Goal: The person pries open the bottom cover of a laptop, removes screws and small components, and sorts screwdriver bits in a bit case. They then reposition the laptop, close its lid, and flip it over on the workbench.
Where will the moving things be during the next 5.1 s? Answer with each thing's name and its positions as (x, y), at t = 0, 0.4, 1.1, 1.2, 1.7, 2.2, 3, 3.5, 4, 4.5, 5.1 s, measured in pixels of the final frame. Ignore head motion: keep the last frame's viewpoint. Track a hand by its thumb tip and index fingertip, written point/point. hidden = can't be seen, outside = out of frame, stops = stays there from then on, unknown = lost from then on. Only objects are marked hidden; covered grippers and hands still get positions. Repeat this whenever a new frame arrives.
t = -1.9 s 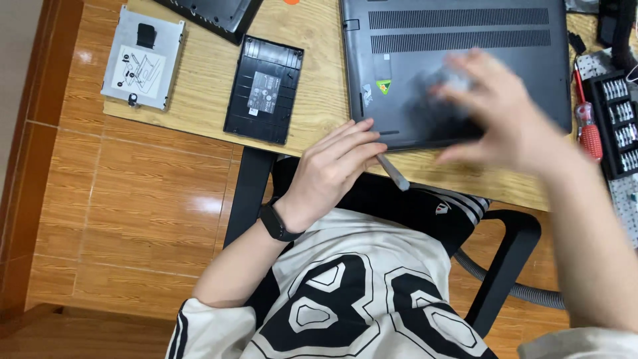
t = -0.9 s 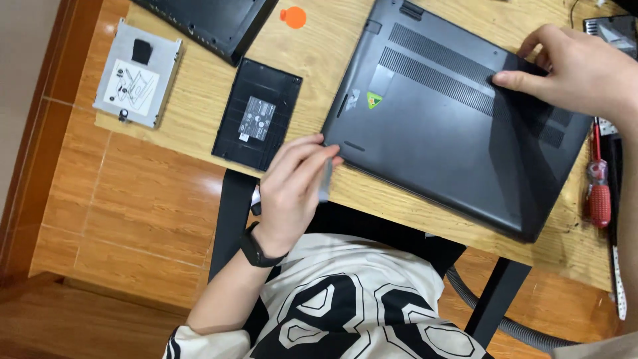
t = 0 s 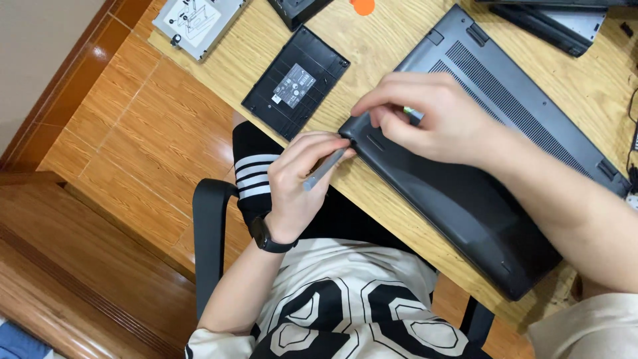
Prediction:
Dell laptop with silver lid and dark gray underside: (483, 160) (486, 151) (486, 151) (486, 151) (476, 142) (476, 148) (477, 151) (473, 147) (473, 149) (474, 155) (475, 158)
silver precision screwdriver: (324, 170) (337, 170) (332, 160) (331, 159) (327, 150) (310, 150) (323, 143) (332, 144) hidden hidden hidden
left hand: (350, 155)/(343, 141) (344, 165)/(348, 143) (343, 157)/(340, 144) (345, 143)/(343, 131) (351, 148)/(351, 124) (323, 152)/(337, 134) (321, 153)/(323, 139) (317, 159)/(319, 148) (318, 151)/(315, 152) (316, 153)/(316, 155) (322, 157)/(312, 165)
right hand: (381, 112)/(361, 107) (347, 195)/(329, 156) (323, 167)/(315, 153) (327, 151)/(317, 136) (441, 58)/(432, 42) (438, 59)/(431, 43) (438, 59)/(429, 45) (510, 28)/(512, 24) (498, 64)/(508, 49) (504, 71)/(509, 54) (490, 80)/(511, 58)

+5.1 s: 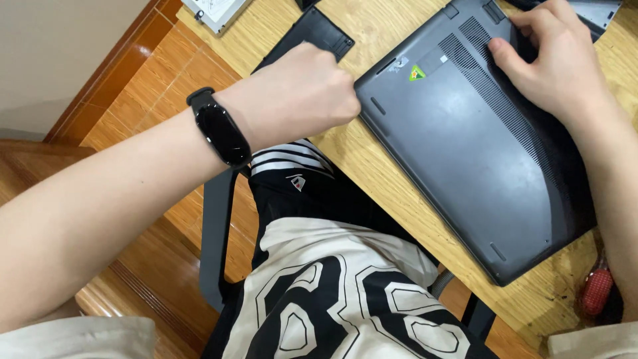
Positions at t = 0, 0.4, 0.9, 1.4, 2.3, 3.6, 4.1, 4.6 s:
silver precision screwdriver: hidden hidden hidden hidden hidden (360, 106) (353, 91) (319, 115)
left hand: (327, 99)/(318, 105) (332, 96)/(327, 100) (335, 89)/(333, 87) (336, 98)/(326, 107) (342, 83)/(340, 91) (344, 99)/(352, 94) (354, 102)/(340, 95) (327, 118)/(323, 112)
right hand: (497, 47)/(518, 27) (504, 48)/(521, 32) (491, 48)/(513, 33) (488, 50)/(510, 33) (486, 48)/(510, 28) (490, 49)/(507, 31) (490, 51)/(506, 32) (467, 52)/(470, 30)

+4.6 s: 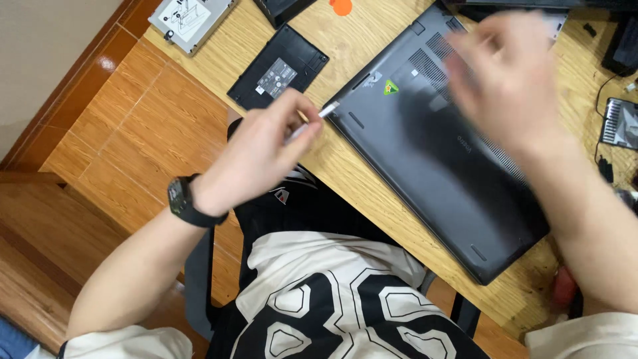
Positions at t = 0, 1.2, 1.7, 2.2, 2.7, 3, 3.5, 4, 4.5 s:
silver precision screwdriver: (309, 124) (339, 88) (334, 107) (333, 109) (337, 114) (330, 114) (349, 104) (368, 86) (478, 83)
left hand: (318, 127)/(313, 120) (340, 100)/(341, 75) (345, 120)/(348, 97) (357, 119)/(330, 105) (345, 122)/(333, 106) (338, 124)/(341, 101) (337, 128)/(322, 80) (333, 132)/(341, 117) (277, 90)/(270, 84)
right hand: (451, 62)/(454, 41) (351, 110)/(349, 96) (355, 118)/(346, 106) (349, 124)/(346, 99) (353, 127)/(339, 107) (345, 126)/(335, 103) (352, 124)/(340, 102) (369, 109)/(353, 92) (467, 102)/(460, 80)

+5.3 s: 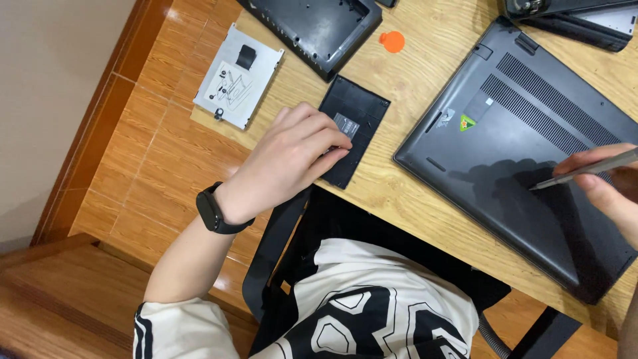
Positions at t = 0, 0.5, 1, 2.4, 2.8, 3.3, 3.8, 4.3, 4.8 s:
Dell laptop with silver lid and dark gray underside: (538, 160) (538, 160) (538, 160) (535, 174) (547, 175) (568, 174) stops
silver precision screwdriver: (590, 169) (585, 176) (600, 185) outside outside outside stops
left hand: (345, 157)/(343, 147) (355, 160)/(355, 150) (345, 129)/(346, 112) (480, 162)/(503, 120) (525, 258)/(546, 256) (576, 285)/(612, 277) (565, 281)/(588, 275) (594, 264)/(630, 257) (506, 244)/(546, 233)
right hand: (581, 178)/(575, 166) (573, 184)/(573, 176) (591, 187)/(589, 182) outside outside (634, 312)/outside (600, 312)/(614, 297) (601, 312)/(609, 300) (579, 297)/(597, 274)

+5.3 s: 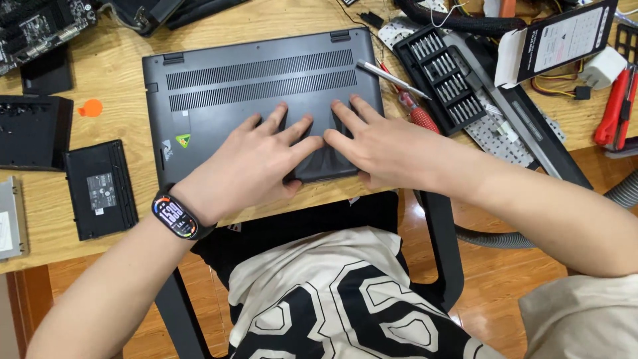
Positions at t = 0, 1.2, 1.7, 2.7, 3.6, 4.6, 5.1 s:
Dell laptop with silver lid and dark gray underside: (267, 115) (274, 112) (249, 106) (235, 109) (241, 110) (256, 125) (240, 147)
left hand: (292, 184)/(315, 138) (128, 212)/(116, 181) (298, 163)/(288, 130) (326, 177)/(329, 153) (321, 189)/(324, 163) (291, 179)/(299, 165) (253, 194)/(257, 166)
right hand: (369, 174)/(336, 131) (378, 169)/(388, 122) (368, 154)/(388, 115) (381, 171)/(365, 133) (380, 195)/(312, 128) (314, 50)/(323, 58) (306, 92)/(317, 96)

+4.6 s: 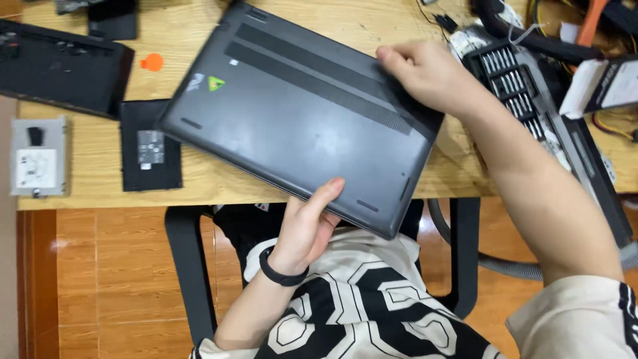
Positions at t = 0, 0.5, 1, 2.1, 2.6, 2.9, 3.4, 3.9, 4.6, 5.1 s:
Dell laptop with silver lid and dark gray underside: (304, 120) (290, 139) (270, 61) (359, 137) (338, 128) (339, 128) (321, 129) stops
left hand: (335, 183)/(342, 168) (306, 195)/(310, 166) (271, 176)/(259, 134) (334, 209)/(356, 184) (320, 207)/(347, 180) (322, 208)/(345, 180) (315, 215)/(310, 216) (312, 216)/(306, 221) (313, 215)/(307, 220) (311, 211)/(317, 202)
right hand: (382, 55)/(385, 64) (367, 98)/(372, 102) (388, 77)/(387, 56) (459, 61)/(445, 55) (418, 49)/(433, 63) (417, 49)/(456, 60) (321, 148)/(302, 111) (303, 185)/(276, 179) (278, 161)/(295, 149) (285, 162)/(299, 150)

